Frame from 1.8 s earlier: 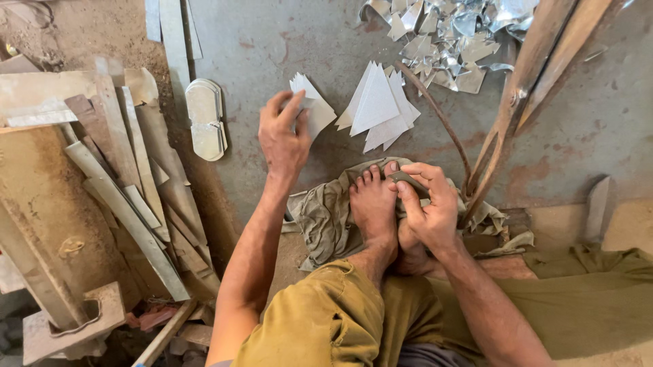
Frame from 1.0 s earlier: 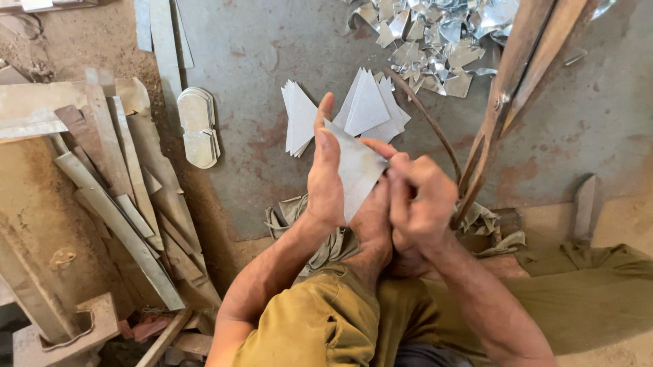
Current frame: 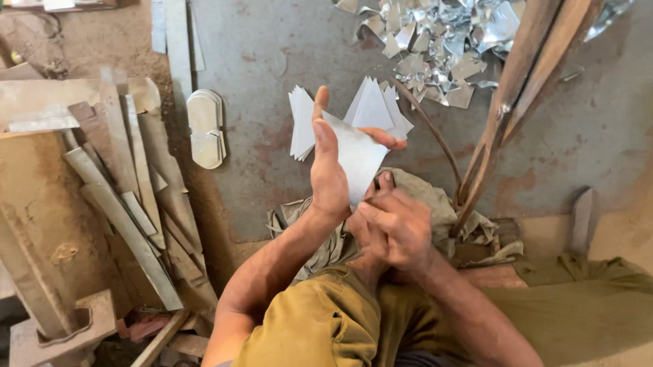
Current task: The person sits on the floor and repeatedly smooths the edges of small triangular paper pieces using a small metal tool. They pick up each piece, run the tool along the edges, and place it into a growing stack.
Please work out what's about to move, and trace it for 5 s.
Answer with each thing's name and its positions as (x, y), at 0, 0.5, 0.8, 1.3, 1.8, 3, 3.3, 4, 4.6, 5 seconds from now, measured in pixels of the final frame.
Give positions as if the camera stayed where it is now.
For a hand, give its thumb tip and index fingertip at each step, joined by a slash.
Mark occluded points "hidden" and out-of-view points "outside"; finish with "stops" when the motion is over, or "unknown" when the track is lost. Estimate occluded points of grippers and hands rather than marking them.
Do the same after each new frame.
small dark flat smoothing tool: (401, 193) (407, 211) (411, 222) hidden hidden (397, 237) (408, 217) (397, 177) (395, 173) (394, 171)
silvery white triangular piece: (356, 156) (355, 170) (354, 186) (356, 249) (357, 250) (376, 117) stops
silvery white triangular piece: (303, 120) (303, 120) (303, 120) (303, 120) (303, 120) (311, 121) (317, 143) (357, 167) (360, 172) (360, 179)
left hand: (313, 126)/(323, 89) (313, 138)/(326, 109) (362, 153)/(363, 128) (362, 227)/(377, 206) (359, 227)/(372, 209) (319, 113)/(285, 71) (322, 128)/(325, 99) (340, 146)/(354, 114) (327, 150)/(341, 107) (321, 149)/(334, 113)
right hand: (370, 205)/(374, 204) (370, 205)/(378, 198) (406, 225)/(418, 208) (384, 240)/(381, 236) (382, 237)/(377, 233) (392, 236)/(397, 227) (401, 221)/(408, 207) (392, 188)/(404, 173) (382, 197)/(387, 196) (388, 187)/(391, 185)

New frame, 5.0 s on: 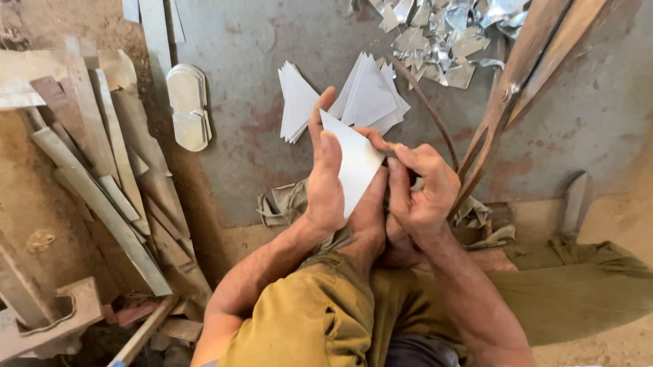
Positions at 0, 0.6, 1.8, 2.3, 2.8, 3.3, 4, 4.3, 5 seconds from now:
small dark flat smoothing tool: (391, 153) (384, 152) hidden hidden hidden (403, 210) (405, 190) (405, 180) (371, 187)
silvery white triangular piece: (354, 161) (354, 157) (353, 235) (354, 236) (349, 229) (374, 97) stops
silvery white triangular piece: (298, 101) (298, 101) (298, 101) (298, 101) (298, 101) (298, 101) (306, 98) (300, 94) (377, 154)
left hand: (313, 130)/(327, 90) (310, 127)/(331, 90) (361, 213)/(378, 193) (358, 207)/(372, 189) (360, 203)/(376, 180) (330, 103)/(282, 38) (307, 77)/(287, 37) (300, 79)/(281, 44) (335, 122)/(360, 98)
right hand: (384, 170)/(387, 168) (384, 173)/(387, 172) (381, 232)/(376, 229) (377, 219)/(371, 215) (375, 244)/(365, 236) (408, 214)/(412, 204) (401, 193)/(407, 180) (401, 184)/(405, 170) (386, 185)/(390, 176)

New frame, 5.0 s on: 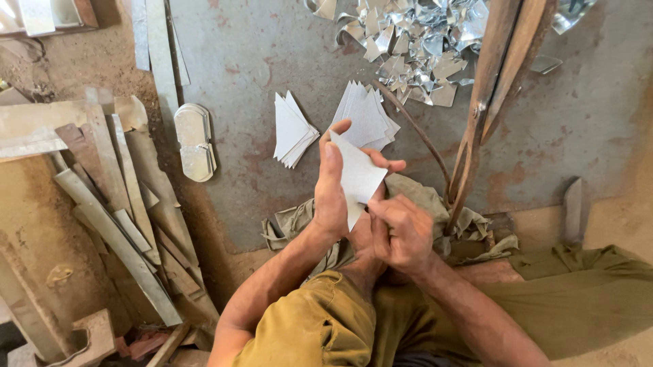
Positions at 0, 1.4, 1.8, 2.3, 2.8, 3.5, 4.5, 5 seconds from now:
small dark flat smoothing tool: (366, 206) hidden (414, 228) hidden hidden hidden (425, 224) (402, 201)
silvery white triangular piece: (357, 175) (350, 175) (362, 239) (359, 250) (356, 250) (356, 248) (361, 121) (361, 121)
silvery white triangular piece: (291, 128) (291, 128) (291, 128) (291, 128) (291, 128) (291, 128) (288, 124) (350, 176)
left hand: (326, 148)/(350, 124) (312, 148)/(331, 123) (371, 233)/(380, 195) (363, 230)/(373, 214) (360, 230)/(372, 215) (357, 229)/(369, 213) (303, 115)/(259, 74) (345, 157)/(354, 117)
right hand: (381, 203)/(382, 194) (374, 205)/(372, 203) (414, 228)/(420, 217) (382, 243)/(378, 241) (386, 250)/(377, 249) (381, 261)/(374, 258) (421, 227)/(432, 216) (400, 207)/(413, 194)

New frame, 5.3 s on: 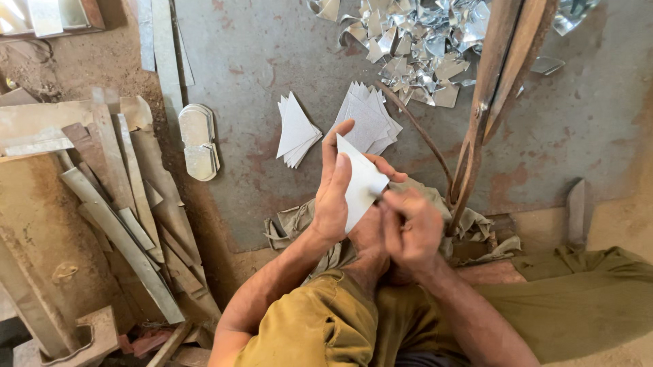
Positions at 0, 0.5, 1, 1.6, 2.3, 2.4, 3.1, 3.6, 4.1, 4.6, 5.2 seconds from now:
small dark flat smoothing tool: (380, 195) (390, 177) (383, 175) (380, 176) (377, 178) (369, 179) (415, 224) hidden hidden hidden (387, 246)
silvery white triangular piece: (359, 181) (357, 183) (354, 180) (344, 161) (338, 161) (340, 161) (358, 234) (351, 250) (348, 251) (350, 247) (363, 160)
left hand: (337, 155)/(351, 123) (320, 153)/(329, 116) (311, 149)/(322, 110) (299, 139)/(310, 99) (295, 140)/(306, 100) (297, 141)/(308, 101) (368, 226)/(374, 197) (356, 227)/(369, 210) (352, 222)/(364, 209) (357, 219)/(355, 224) (365, 137)/(359, 105)
right hand: (387, 200)/(393, 191) (397, 185)/(398, 180) (392, 185)/(394, 191) (364, 208)/(362, 206) (379, 185)/(388, 174) (373, 186)/(378, 177) (413, 229)/(421, 214) (374, 242)/(369, 239) (376, 241)/(364, 236) (378, 266)/(369, 260) (387, 245)/(388, 236)

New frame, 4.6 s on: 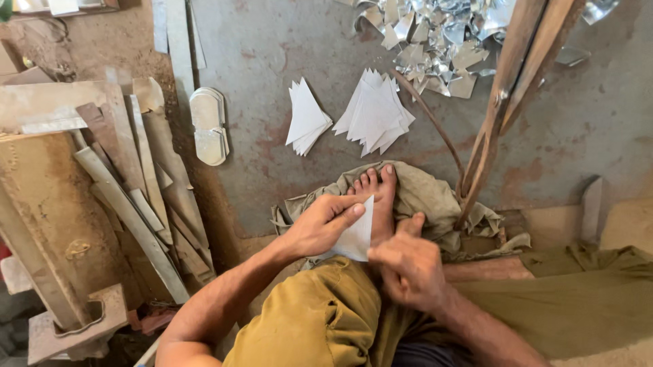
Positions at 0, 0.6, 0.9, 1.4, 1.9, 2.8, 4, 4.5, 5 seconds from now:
small dark flat smoothing tool: hidden (394, 237) (425, 226) (422, 216) (397, 166) hidden (363, 196) (396, 214) (392, 223)
silvery white triangular piece: (356, 236) (374, 148) (374, 108) stops
silvery white triangular piece: (305, 114) (305, 114) (305, 114) (295, 113) (359, 155) (366, 156) (360, 149) (363, 235) (359, 238)
left hand: (364, 209)/(363, 213) (377, 125)/(371, 92) (325, 108)/(288, 57) (307, 115)/(285, 83) (353, 137)/(358, 93) (331, 132)/(343, 92) (322, 119)/(334, 87) (368, 218)/(382, 189) (361, 217)/(374, 195)
right hand: (384, 256)/(375, 250) (394, 236)/(395, 227) (421, 227)/(427, 216) (422, 217)/(429, 212) (396, 179)/(405, 164) (385, 187)/(388, 186) (375, 198)/(377, 195) (398, 216)/(404, 207) (388, 227)/(383, 220)

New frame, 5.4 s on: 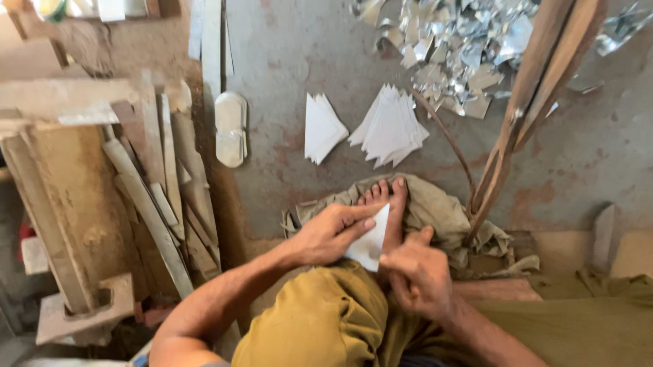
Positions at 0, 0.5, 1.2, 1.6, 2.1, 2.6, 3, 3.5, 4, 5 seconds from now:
small dark flat smoothing tool: (399, 242) (395, 251) (428, 173) (427, 201) (417, 198) (414, 174) (408, 169) (400, 163) (434, 217) (382, 259)
silvery white triangular piece: (370, 242) (384, 224) (398, 145) (398, 114) stops
silvery white triangular piece: (320, 126) (320, 126) (320, 126) (316, 122) (360, 166) (383, 178) (379, 166) (380, 172) (376, 177) (368, 248)
left hand: (371, 224)/(386, 207) (387, 191)/(402, 175) (389, 154)/(395, 133) (341, 120)/(301, 80) (357, 143)/(368, 110) (353, 136)/(375, 110) (346, 136)/(358, 108) (345, 128)/(366, 106) (354, 126)/(372, 123) (378, 220)/(395, 203)
right hand: (398, 248)/(392, 246) (408, 258)/(406, 251) (424, 176)/(430, 164) (422, 204)/(426, 189) (408, 201)/(419, 184) (416, 182)/(418, 173) (395, 203)/(390, 200) (408, 179)/(409, 179) (430, 220)/(444, 204) (395, 246)/(388, 242)

